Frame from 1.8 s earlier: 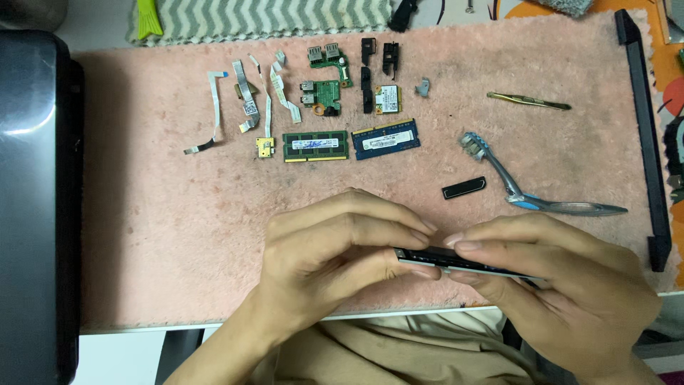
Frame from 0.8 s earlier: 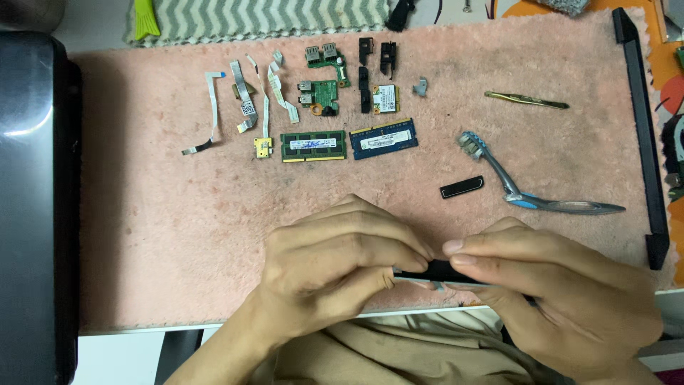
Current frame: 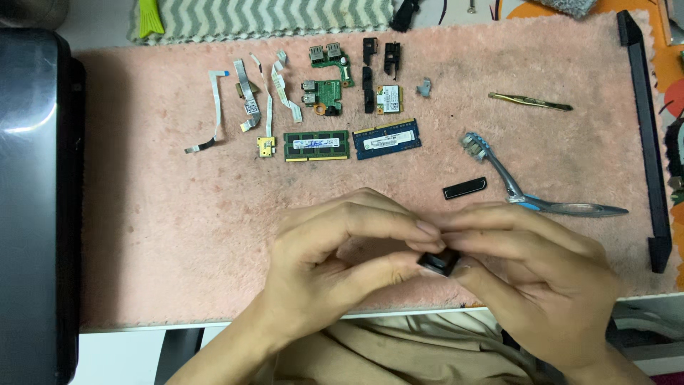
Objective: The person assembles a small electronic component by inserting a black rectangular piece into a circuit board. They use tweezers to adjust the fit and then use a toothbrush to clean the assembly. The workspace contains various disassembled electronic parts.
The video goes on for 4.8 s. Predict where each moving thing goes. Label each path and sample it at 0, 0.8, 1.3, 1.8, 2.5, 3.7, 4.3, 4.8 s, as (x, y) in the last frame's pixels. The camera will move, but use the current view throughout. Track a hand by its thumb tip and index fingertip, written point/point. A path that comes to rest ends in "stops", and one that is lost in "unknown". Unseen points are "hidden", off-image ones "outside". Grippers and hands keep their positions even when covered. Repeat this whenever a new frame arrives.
long black button board with metal backing: (440, 260) (452, 271) (449, 272) (452, 285) (474, 231) (432, 203) stops
left hand: (422, 266)/(426, 237) (439, 279)/(447, 247) (441, 286)/(455, 240) (437, 287)/(453, 269) (441, 296)/(455, 224) (401, 205)/(400, 178) (411, 217)/(417, 191) (411, 215)/(418, 204)
right hand: (442, 256)/(445, 244) (439, 262)/(448, 253) (439, 267)/(446, 259) (438, 259)/(447, 259) (444, 262)/(461, 243) (465, 231)/(472, 173) (465, 229)/(479, 176) (470, 228)/(482, 179)

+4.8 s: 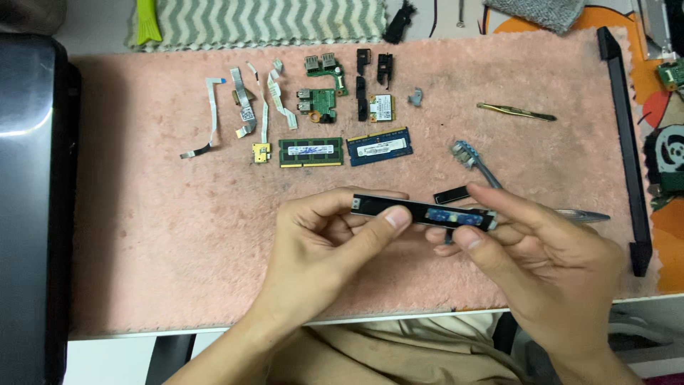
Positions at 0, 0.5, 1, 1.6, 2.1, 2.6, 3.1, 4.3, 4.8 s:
long black button board with metal backing: (423, 213) (383, 192) (376, 196) (362, 205) (376, 217) (376, 217) hidden (359, 203) (356, 205)
small black rectangular button cover: (452, 195) (452, 195) (466, 195) (444, 211) (438, 229) (435, 232) (437, 233) (457, 193) (395, 214)
left hand: (402, 219)/(410, 209) (363, 197)/(371, 184) (357, 193)/(367, 185) (366, 207)/(355, 187) (394, 237)/(393, 207) (390, 233)/(391, 210) (393, 236)/(393, 216) (352, 218)/(364, 179) (355, 218)/(351, 211)
right hand: (459, 232)/(470, 185) (517, 182)/(513, 170) (457, 199)/(457, 169) (447, 212)/(458, 189) (440, 236)/(465, 214) (441, 240)/(459, 217) (444, 237)/(462, 217) (445, 200)/(440, 175) (394, 216)/(392, 207)

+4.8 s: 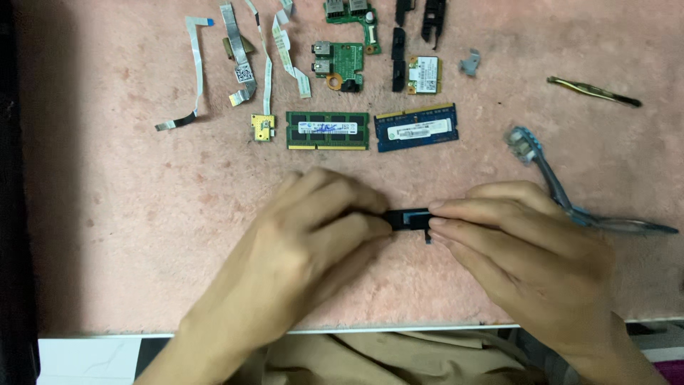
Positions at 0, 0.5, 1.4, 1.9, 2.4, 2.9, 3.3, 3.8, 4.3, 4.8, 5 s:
left hand: (390, 242)/(385, 232) (370, 231)/(394, 212) (373, 241)/(378, 224) (413, 264)/(411, 224) (412, 269)/(416, 227) (398, 281)/(414, 227) (395, 283)/(411, 226) (393, 281)/(411, 224) (394, 280)/(410, 225) (401, 279)/(412, 223) (396, 280)/(409, 224)
right hand: (432, 231)/(432, 223) (425, 220)/(419, 216) (430, 217)/(418, 217) (444, 227)/(425, 216) (459, 218)/(459, 227) (465, 226)/(445, 216) (452, 226)/(444, 224) (441, 232)/(449, 233) (436, 234)/(437, 224) (436, 235)/(455, 242) (440, 226)/(439, 218)

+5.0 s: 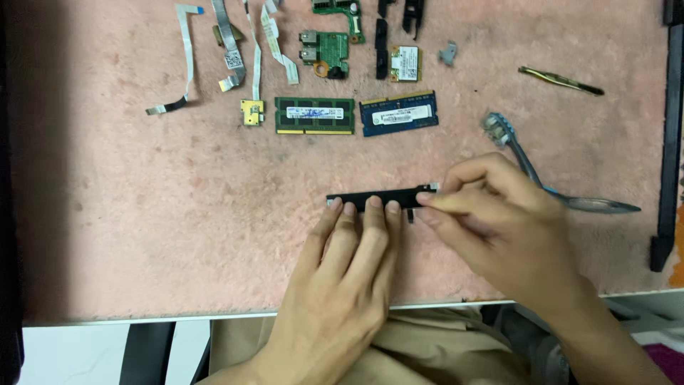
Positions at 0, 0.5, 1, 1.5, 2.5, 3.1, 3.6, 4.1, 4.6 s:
left hand: (382, 258)/(394, 205) (378, 264)/(393, 208) (383, 261)/(397, 206) (385, 268)/(396, 212) (385, 267)/(391, 221) (375, 264)/(386, 217) (372, 272)/(398, 216) (381, 267)/(394, 211) (392, 269)/(391, 210)
right hand: (424, 209)/(423, 201) (436, 204)/(428, 180) (438, 215)/(425, 191) (436, 216)/(437, 200) (434, 228)/(431, 216) (450, 237)/(421, 188) (446, 229)/(424, 192) (442, 227)/(439, 197) (435, 204)/(431, 190)

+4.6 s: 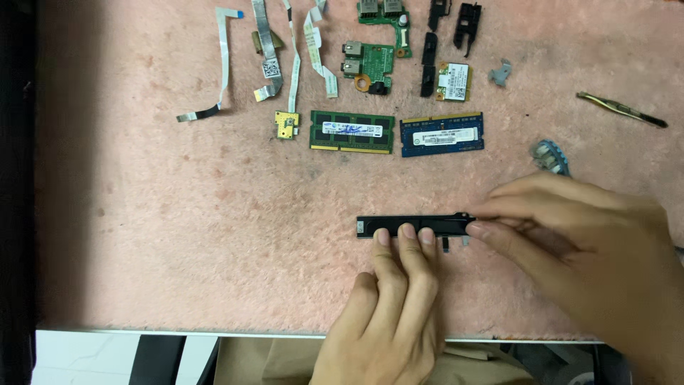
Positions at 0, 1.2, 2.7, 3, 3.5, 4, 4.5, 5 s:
left hand: (430, 298)/(430, 232) (431, 299)/(433, 232) (428, 297)/(432, 230) (426, 295)/(431, 229) (431, 297)/(423, 247) (442, 305)/(433, 242) (433, 298)/(436, 240) (424, 296)/(431, 245)
right hand: (476, 228)/(472, 213) (489, 240)/(471, 217) (484, 252)/(472, 212) (485, 261)/(471, 211) (476, 258)/(466, 216) (480, 252)/(471, 218) (486, 255)/(468, 219) (481, 234)/(472, 215)

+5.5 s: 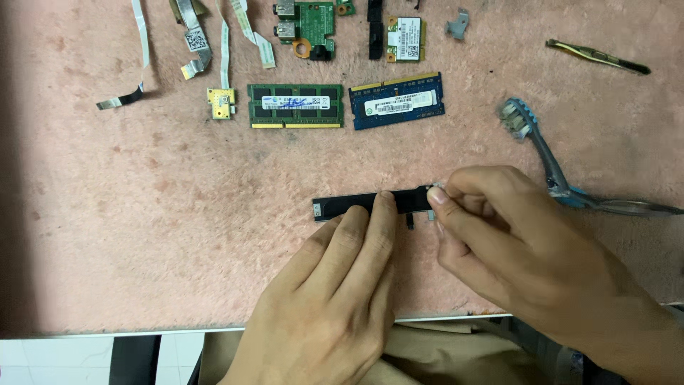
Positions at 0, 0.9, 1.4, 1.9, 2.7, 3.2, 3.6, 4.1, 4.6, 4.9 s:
long black button board with metal backing: (376, 202) (377, 198) (381, 197) (381, 195) (375, 194) (381, 192) (385, 223) (397, 254) (452, 273) (454, 256)
small black rectangular button cover: (407, 200) (406, 195) (405, 194) (410, 192) (405, 193) (408, 188) (418, 221) (438, 254) (502, 290) (516, 277)
left hand: (385, 275)/(394, 222) (391, 275)/(386, 220) (369, 251)/(386, 204) (373, 259)/(381, 216) (368, 260)/(380, 210) (375, 242)/(384, 194) (374, 247)/(367, 191) (396, 279)/(399, 239) (471, 373)/(472, 297) (479, 340)/(475, 202)
right hand: (445, 231)/(436, 198) (435, 227)/(452, 231) (432, 229)/(449, 239) (451, 215)/(434, 179) (443, 203)/(434, 190) (442, 194)/(431, 170) (470, 227)/(462, 184) (458, 258)/(478, 239) (524, 276)/(538, 262) (553, 281)/(571, 244)

